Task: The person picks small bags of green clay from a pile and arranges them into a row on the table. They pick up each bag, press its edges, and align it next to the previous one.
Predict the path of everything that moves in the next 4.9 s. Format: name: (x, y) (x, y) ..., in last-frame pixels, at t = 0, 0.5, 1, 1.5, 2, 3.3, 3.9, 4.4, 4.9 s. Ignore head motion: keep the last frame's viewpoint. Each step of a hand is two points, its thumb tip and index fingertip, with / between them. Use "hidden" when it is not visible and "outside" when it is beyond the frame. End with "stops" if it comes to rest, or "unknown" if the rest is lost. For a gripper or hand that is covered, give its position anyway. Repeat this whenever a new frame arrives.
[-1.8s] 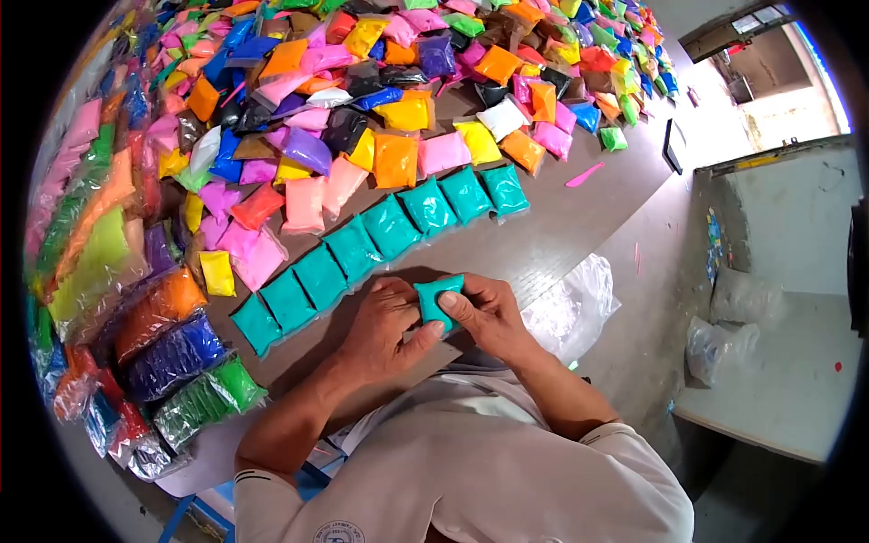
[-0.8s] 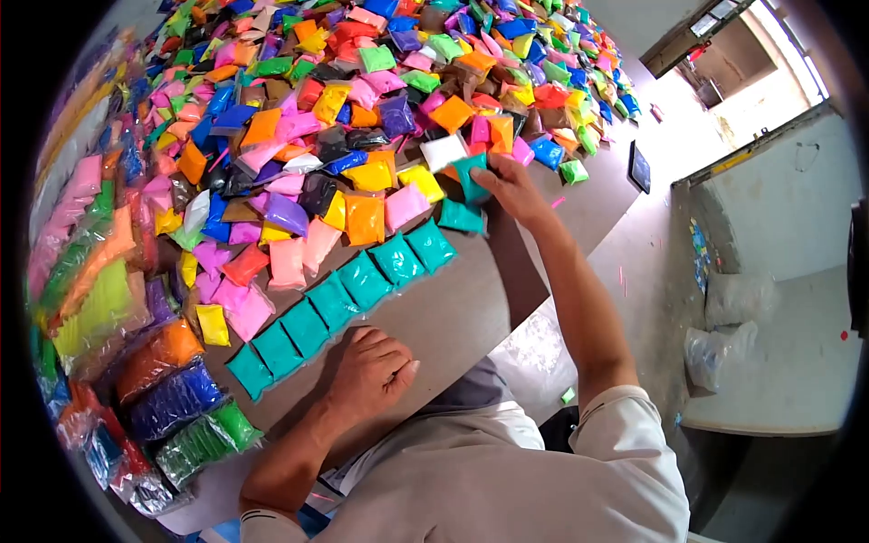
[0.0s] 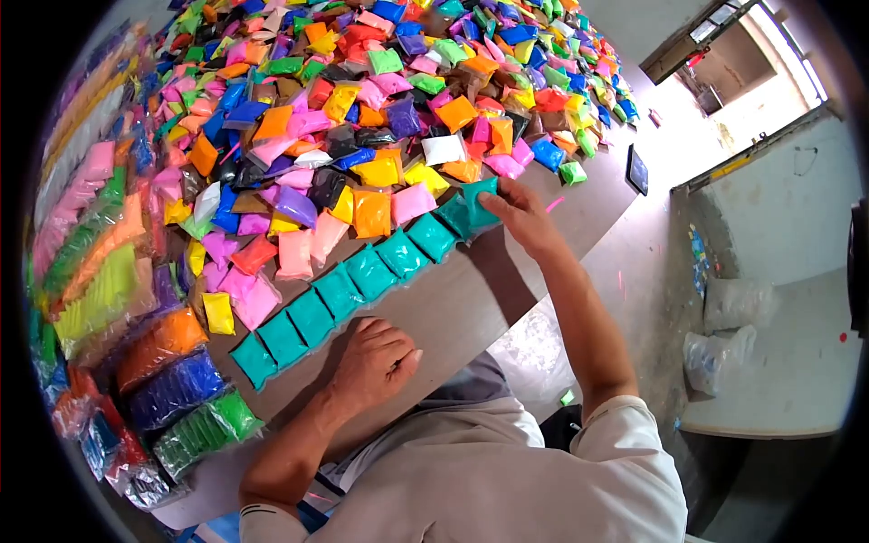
teal clay bag: (481, 202) (453, 236) (474, 275) (501, 251) (484, 221) stops
left hand: (418, 357)/(409, 356) (416, 356)/(408, 355) (416, 357)/(407, 356) (416, 359)/(409, 356) (416, 357)/(406, 356) (415, 360)/(404, 363) (419, 367)/(422, 338) (417, 364)/(415, 333) (416, 362)/(405, 363)
right hand: (482, 199)/(478, 198) (453, 231)/(454, 213) (478, 269)/(467, 261) (500, 253)/(498, 245) (486, 215)/(494, 198) (340, 292)/(336, 265) (284, 351)/(267, 327) (286, 357)/(275, 336) (210, 187)/(201, 179)

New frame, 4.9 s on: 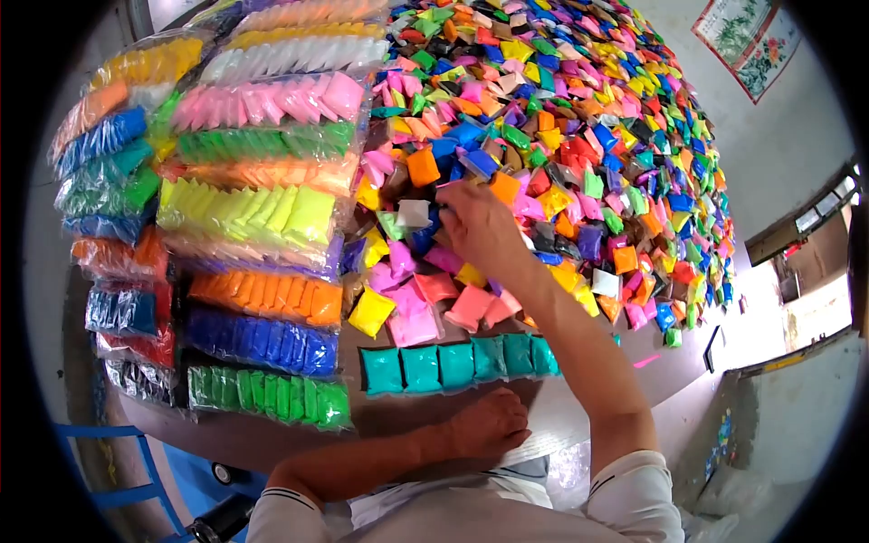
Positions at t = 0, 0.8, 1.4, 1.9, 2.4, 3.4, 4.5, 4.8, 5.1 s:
teal clay bag: hidden hidden (516, 305) (547, 417) (547, 409) (628, 348) stops
right hand: (449, 212)/(445, 200) (382, 111)/(384, 98) (527, 293)/(525, 300) (545, 425)/(537, 410) (543, 417)/(535, 403) (633, 350)/(637, 352) (618, 358)/(628, 348) (620, 357)/(628, 350) (625, 336)/(630, 329)

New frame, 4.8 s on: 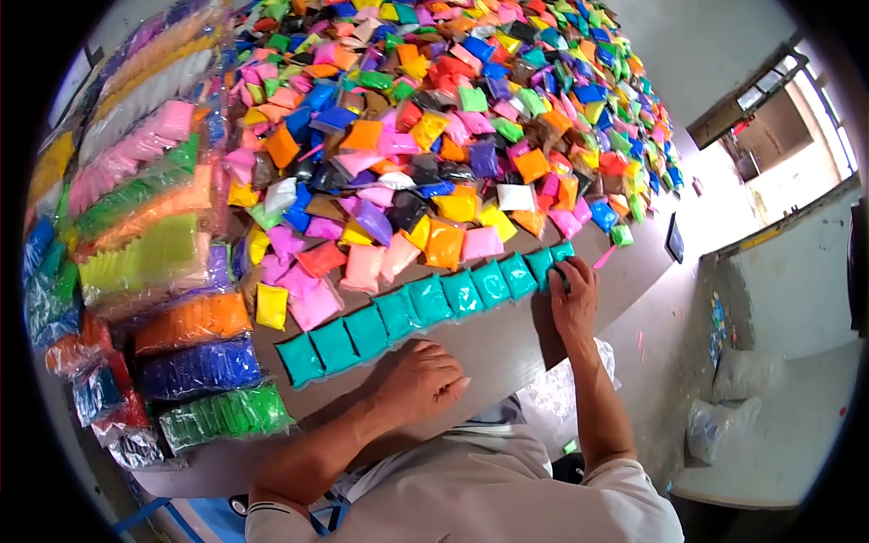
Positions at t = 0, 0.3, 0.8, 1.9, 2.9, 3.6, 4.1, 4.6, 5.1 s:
teal clay bag: hidden hidden hidden (464, 309) (469, 355) (473, 358) (472, 357) (472, 354) (465, 353)
left hand: (464, 384)/(456, 383) (464, 385)/(454, 384) (464, 386)/(452, 386) (445, 358)/(448, 372) (465, 381)/(456, 375) (469, 381)/(461, 373) (468, 378)/(460, 373) (466, 377)/(447, 377) (467, 387)/(449, 381)
right hand: (555, 273)/(563, 262) (550, 249)/(555, 239) (374, 92)/(372, 84) (482, 328)/(488, 315) (470, 354)/(463, 350) (482, 353)/(465, 347) (476, 361)/(464, 359) (477, 366)/(479, 375) (473, 372)/(479, 355)

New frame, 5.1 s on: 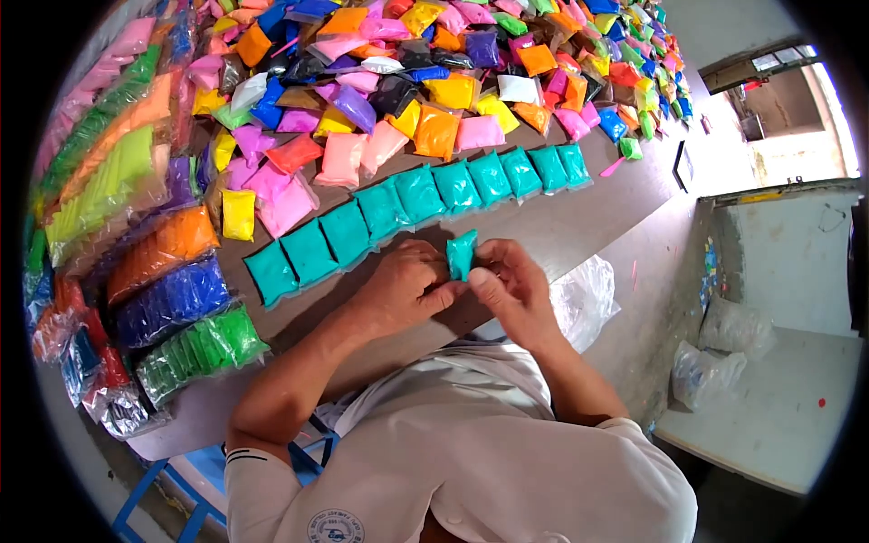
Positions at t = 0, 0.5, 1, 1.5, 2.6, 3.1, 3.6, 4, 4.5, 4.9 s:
teal clay bag: (462, 255) (484, 253) (478, 254) (475, 277) (481, 267) stops
right hand: (471, 277)/(478, 258) (501, 245)/(481, 241) (478, 257)/(471, 246) (467, 285)/(463, 256) (475, 274)/(467, 261) (471, 274)/(463, 261) (467, 268)/(462, 255) (469, 268)/(464, 251) (468, 264)/(464, 253) (474, 262)/(465, 250)

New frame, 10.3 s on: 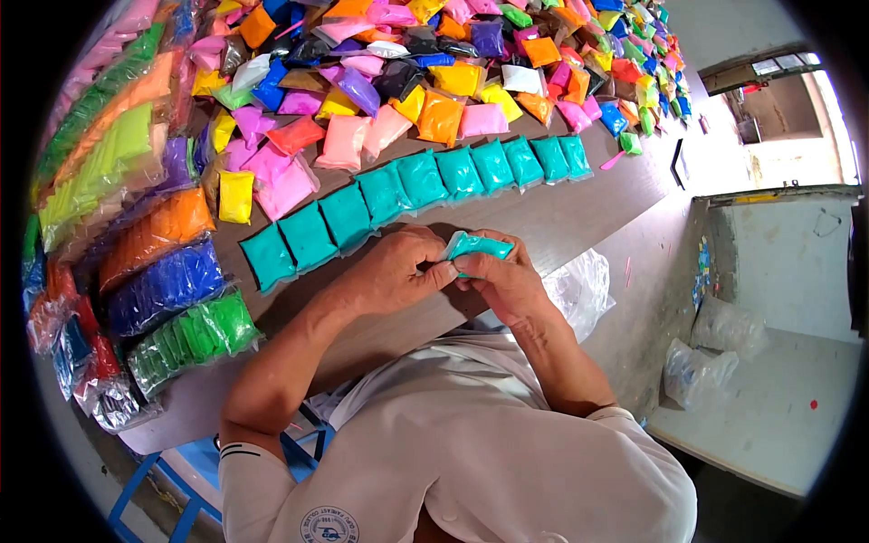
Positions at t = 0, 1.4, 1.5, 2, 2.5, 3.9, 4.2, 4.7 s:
right hand: (463, 260)/(458, 249) (479, 256)/(468, 251) (477, 252)/(466, 243) (467, 249)/(463, 240) (476, 248)/(465, 242) (475, 246)/(467, 236) (470, 257)/(462, 245) (466, 254)/(458, 248)

